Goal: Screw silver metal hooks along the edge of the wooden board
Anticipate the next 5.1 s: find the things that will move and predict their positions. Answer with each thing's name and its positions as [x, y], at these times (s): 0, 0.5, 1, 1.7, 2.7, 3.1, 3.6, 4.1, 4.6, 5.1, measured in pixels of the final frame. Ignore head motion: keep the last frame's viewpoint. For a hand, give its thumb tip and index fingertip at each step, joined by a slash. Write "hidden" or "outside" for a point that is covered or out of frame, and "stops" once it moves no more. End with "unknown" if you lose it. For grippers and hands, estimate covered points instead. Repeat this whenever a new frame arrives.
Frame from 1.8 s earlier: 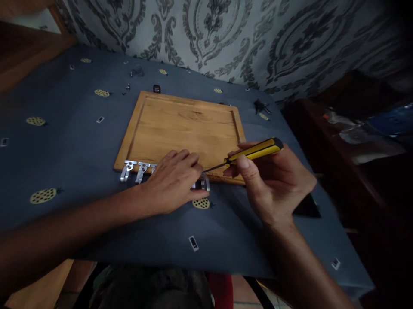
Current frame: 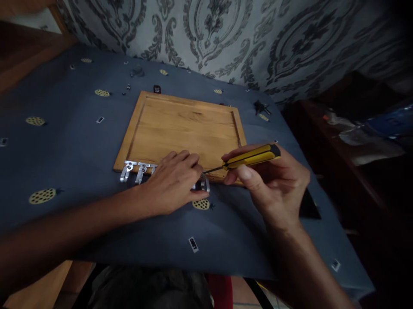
yellow and black screwdriver: [246, 159] [246, 165] [259, 165] [256, 159] [249, 161] [249, 162] [248, 164] [245, 163] [250, 165] [252, 160]
right hand: [231, 164]/[232, 160] [221, 170]/[236, 170] [240, 163]/[250, 168] [240, 157]/[246, 164] [231, 163]/[230, 171] [224, 165]/[230, 167] [226, 167]/[230, 155] [221, 166]/[226, 172] [229, 166]/[228, 168] [233, 160]/[231, 162]

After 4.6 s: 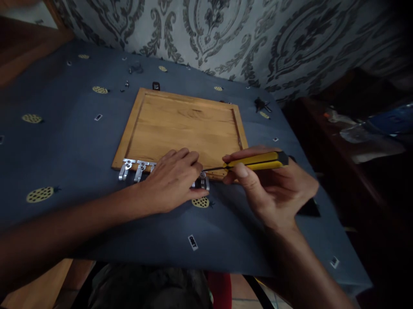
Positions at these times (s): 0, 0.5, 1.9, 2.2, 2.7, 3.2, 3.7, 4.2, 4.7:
yellow and black screwdriver: [250, 162] [253, 158] [247, 156] [246, 154] [247, 154] [261, 152] [256, 151] [245, 153] [246, 153]
right hand: [230, 164]/[228, 166] [233, 158]/[231, 160] [230, 160]/[234, 163] [232, 159]/[231, 161] [233, 159]/[231, 157] [250, 154]/[245, 147] [246, 153]/[242, 149] [236, 156]/[233, 153] [237, 157]/[236, 161]

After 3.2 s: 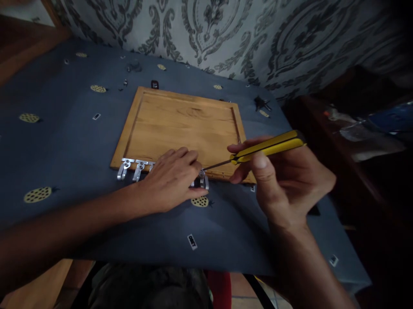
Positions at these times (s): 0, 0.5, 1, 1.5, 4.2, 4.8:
yellow and black screwdriver: [260, 150] [256, 150] [245, 151] [245, 151] [243, 149] [242, 149]
left hand: [201, 189]/[192, 175] [201, 189]/[193, 175] [202, 188]/[194, 175] [201, 189]/[192, 173] [121, 96]/[116, 90] [123, 98]/[117, 92]
right hand: [250, 152]/[245, 146] [245, 152]/[242, 148] [235, 155]/[232, 152] [237, 155]/[235, 160] [240, 157]/[226, 152] [238, 157]/[223, 152]

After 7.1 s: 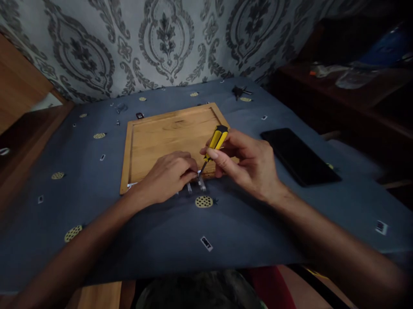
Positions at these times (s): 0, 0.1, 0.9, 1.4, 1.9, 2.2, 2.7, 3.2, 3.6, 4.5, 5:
yellow and black screwdriver: [214, 146] [214, 146] [215, 145] [215, 145] [215, 145] [214, 147] [214, 149] [214, 148] [223, 144] [216, 148] [216, 148]
left hand: [194, 172]/[196, 176] [194, 172]/[196, 176] [196, 173]/[199, 177] [196, 174]/[199, 179] [195, 173]/[190, 170] [207, 195]/[191, 178] [206, 194]/[191, 178] stops

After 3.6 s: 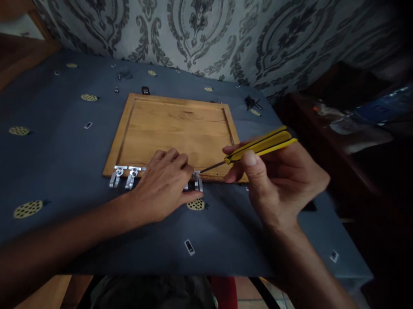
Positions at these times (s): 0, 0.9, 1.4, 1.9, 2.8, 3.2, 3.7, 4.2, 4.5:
yellow and black screwdriver: [253, 150] [242, 153] [242, 153] [245, 153] [236, 156] [234, 151] [235, 156] [235, 159] [232, 156]
right hand: [237, 150]/[236, 153] [228, 153]/[230, 159] [226, 155]/[228, 159] [231, 154]/[231, 157] [224, 158]/[223, 159] [224, 160]/[218, 152] [217, 163]/[224, 158] [213, 165]/[220, 162] [219, 164]/[220, 147]

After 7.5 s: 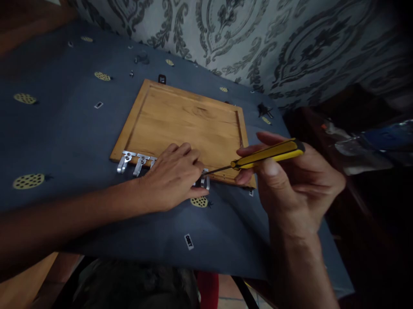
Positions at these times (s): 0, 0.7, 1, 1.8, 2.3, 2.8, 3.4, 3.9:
yellow and black screwdriver: [261, 157] [272, 158] [266, 157] [258, 158] [279, 161] [271, 158] [266, 158] [262, 161]
right hand: [256, 161]/[261, 143] [266, 155]/[271, 151] [256, 155]/[268, 154] [240, 162]/[251, 158] [274, 154]/[272, 156] [268, 151]/[262, 156] [257, 153]/[259, 155] [255, 159]/[254, 152]

